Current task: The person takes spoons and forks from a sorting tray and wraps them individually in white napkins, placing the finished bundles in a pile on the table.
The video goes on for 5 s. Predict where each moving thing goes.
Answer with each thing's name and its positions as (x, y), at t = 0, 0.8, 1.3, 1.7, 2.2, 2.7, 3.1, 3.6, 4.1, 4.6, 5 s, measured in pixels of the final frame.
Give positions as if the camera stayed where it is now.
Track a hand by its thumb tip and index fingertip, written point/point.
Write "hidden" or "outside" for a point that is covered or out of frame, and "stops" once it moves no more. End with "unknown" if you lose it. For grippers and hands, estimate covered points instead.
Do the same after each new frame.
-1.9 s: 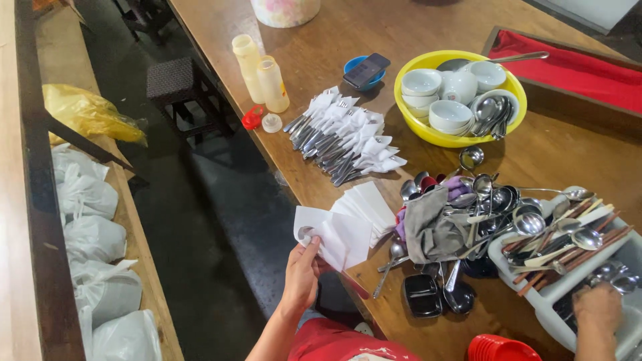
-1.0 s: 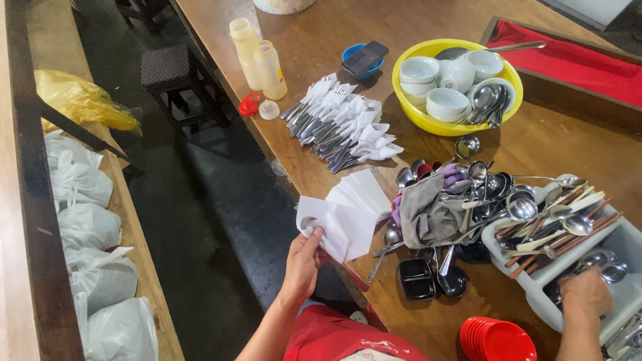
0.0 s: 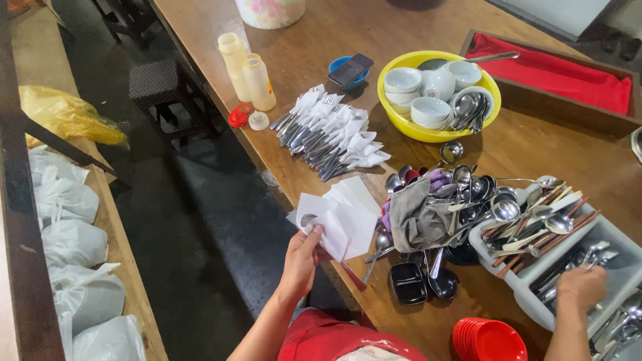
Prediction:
white paper napkin: (336, 225) (330, 206) (331, 206) (327, 208) (325, 212) (324, 211) (320, 216) (316, 221) (314, 221) (313, 220) (318, 214)
steel spoon: (336, 256) (333, 238) (335, 237) (329, 237) (328, 241) (327, 241) (323, 245) (319, 250) (318, 250) (317, 248) (321, 243)
long-handled steel ladle spoon: (592, 261) (626, 216) (591, 175) (602, 271) hidden hidden hidden hidden hidden (571, 266) (599, 254)
left hand: (317, 227)/(329, 228) (314, 210)/(326, 212) (314, 210)/(326, 211) (308, 211)/(321, 212) (307, 215)/(320, 215) (307, 215)/(319, 216) (302, 219)/(315, 220) (298, 225)/(310, 226) (297, 225)/(309, 225) (295, 225)/(307, 222) (302, 217)/(313, 219)
right hand: (587, 262)/(586, 267) (627, 211)/(632, 206) (580, 184)/(585, 178) (600, 255)/(609, 255) (563, 256)/(560, 255) (562, 275)/(570, 278) (560, 272)/(578, 275) (563, 267)/(593, 275) (564, 266)/(574, 277) (571, 261)/(567, 259) (578, 252)/(592, 249)

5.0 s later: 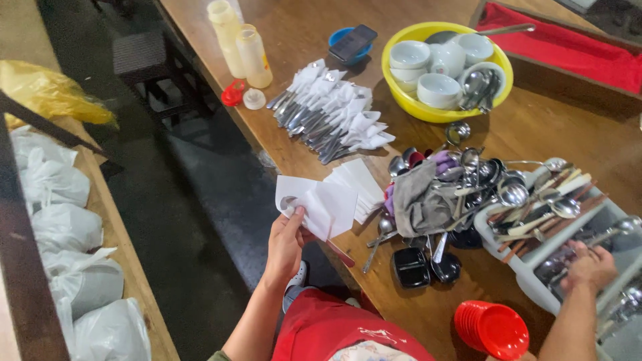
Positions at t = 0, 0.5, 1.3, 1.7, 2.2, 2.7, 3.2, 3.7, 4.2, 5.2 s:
white paper napkin: (316, 207) (409, 194) (436, 194) (419, 189) (401, 189) (393, 199) (385, 199) (380, 199) (384, 193) (379, 189)
steel spoon: (320, 236) (394, 219) (421, 218) (407, 212) (392, 215) (384, 225) (378, 226) (373, 225) (376, 220) (371, 215)
long-handled steel ladle spoon: (598, 241) outside hidden hidden hidden hidden hidden hidden hidden hidden
left hand: (299, 209)/(311, 211) (392, 185)/(398, 194) (421, 187)/(427, 194) (404, 183)/(411, 190) (385, 184)/(394, 190) (372, 193)/(383, 200) (365, 195)/(375, 200) (360, 194)/(370, 199) (364, 190)/(375, 194) (360, 186)/(371, 190)
right hand: (577, 239)/(591, 236) (627, 238)/(636, 235) (580, 254)/(580, 247) (595, 236)/(598, 234) (594, 230)/(600, 242) (589, 229)/(580, 231) (591, 228)/(587, 232) (607, 232)/(603, 236) (599, 245)/(594, 240) (606, 235)/(603, 237)

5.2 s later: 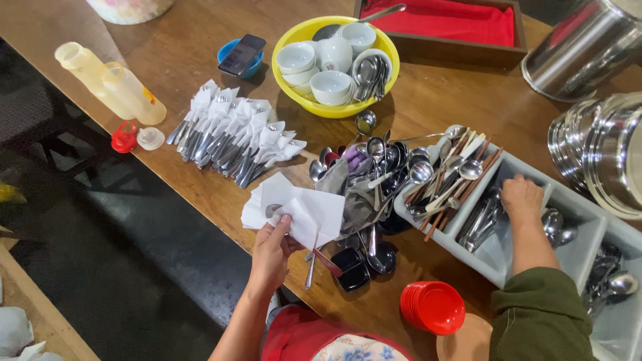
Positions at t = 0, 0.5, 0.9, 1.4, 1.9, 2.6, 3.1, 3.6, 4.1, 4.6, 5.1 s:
white paper napkin: (305, 214) (362, 197) (389, 198) (380, 191) (361, 186) (355, 182) (349, 165) (314, 165) (271, 157) (267, 168) (261, 156)
steel spoon: (305, 242) (354, 226) (377, 225) (371, 216) (356, 212) (351, 210) (347, 193) (313, 192) (280, 188) (288, 197) (285, 186)
steel fork: hidden hidden hidden hidden hidden hidden (442, 176) (315, 192) (278, 184) (288, 195) (285, 184)
left hand: (285, 217)/(297, 216) (343, 196)/(353, 197) (370, 193)/(380, 196) (362, 186)/(371, 193) (346, 184)/(357, 187) (340, 180)/(351, 183) (332, 167)/(342, 170) (282, 164)/(308, 163) (263, 169)/(272, 164) (263, 168)/(266, 158) (252, 160)/(263, 140)
right hand: (510, 186)/(509, 188) (513, 200)/(509, 189) (529, 186)/(523, 174) (512, 202)/(512, 204) (505, 215)/(514, 215) (505, 204)/(512, 206) (443, 181)/(439, 171) (325, 203)/(317, 189) (298, 203)/(297, 192) (304, 207)/(299, 201) (293, 192)/(291, 179)

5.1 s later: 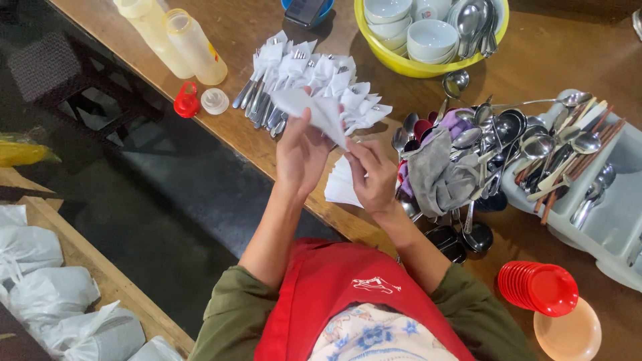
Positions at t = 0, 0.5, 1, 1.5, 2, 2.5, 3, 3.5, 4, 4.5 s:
white paper napkin: (315, 112) (326, 110) (289, 118) (276, 122) (277, 110) (283, 92) (302, 86) (322, 75) (319, 69) hidden
steel spoon: (341, 146) (341, 157) (312, 164) (299, 164) (295, 154) (294, 136) (301, 129) hidden hidden hidden
steel fork: (341, 144) (341, 155) (311, 162) (298, 162) (295, 152) (295, 134) (301, 127) hidden hidden hidden
white paper napkin: hidden hidden (369, 167) (369, 167) (369, 167) (369, 167) (369, 167) (357, 154) (371, 141) (401, 135)
left hand: (307, 117)/(316, 95) (334, 140)/(346, 139) (309, 155)/(317, 153) (289, 146)/(299, 146) (292, 141)/(301, 145) (291, 125)/(302, 129) (299, 112)/(306, 118) (319, 92)/(314, 96) (314, 88)/(312, 80) (399, 128)/(388, 114)
right hand: (348, 153)/(348, 139) (352, 158)/(339, 158) (329, 178)/(318, 185) (312, 179)/(305, 187) (305, 170)/(297, 178) (305, 158)/(293, 160) (318, 152)/(315, 147) (350, 160)/(356, 154) (373, 142)/(374, 139) (416, 122)/(412, 117)

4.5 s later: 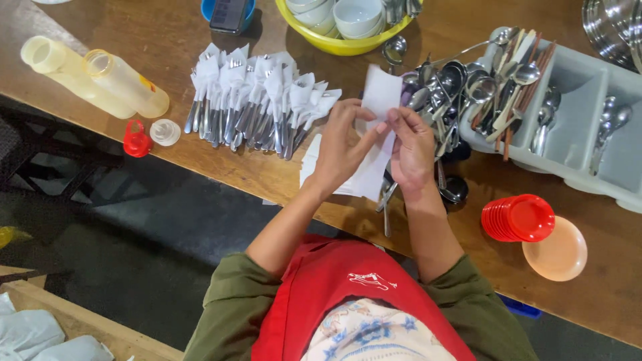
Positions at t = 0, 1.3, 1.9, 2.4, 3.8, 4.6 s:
white paper napkin: (378, 125) (399, 127) (423, 107) (431, 120) (428, 104) (435, 124)
left hand: (381, 128)/(366, 117) (428, 122)/(424, 107) (411, 116)/(411, 110) (412, 135)/(415, 121) (414, 111)/(427, 104) (414, 120)/(425, 118)
right hand: (394, 115)/(389, 111) (446, 132)/(439, 128) (516, 127)/(516, 96) (472, 136)/(475, 120) (450, 168)/(449, 152) (502, 113)/(499, 109)

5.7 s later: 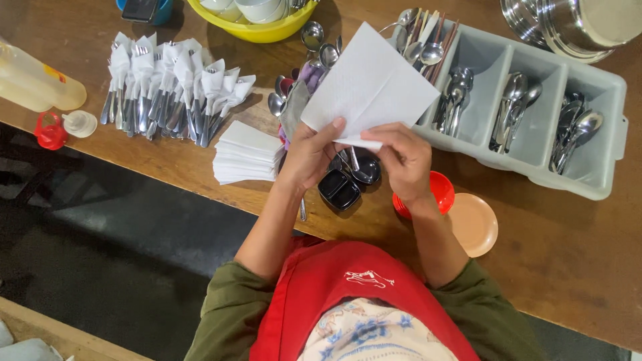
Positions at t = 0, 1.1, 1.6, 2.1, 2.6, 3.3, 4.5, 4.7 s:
white paper napkin: (369, 90) (374, 122) (348, 128) (340, 122) (344, 120) (349, 120) (347, 114) (344, 116)
steel tablespoon: hidden hidden hidden hidden (515, 101) (516, 102) (452, 92) (449, 87)
left hand: (339, 120)/(346, 107) (338, 144)/(350, 129) (351, 144)/(350, 130) (343, 142)/(340, 126) (348, 140)/(346, 124) stops
right hand: (377, 143)/(367, 134) (385, 139)/(387, 128) (405, 131)/(407, 130) (504, 102)/(503, 96) (458, 91)/(466, 77) (503, 125)/(507, 122) (445, 115)/(455, 109) (495, 96)/(491, 89)

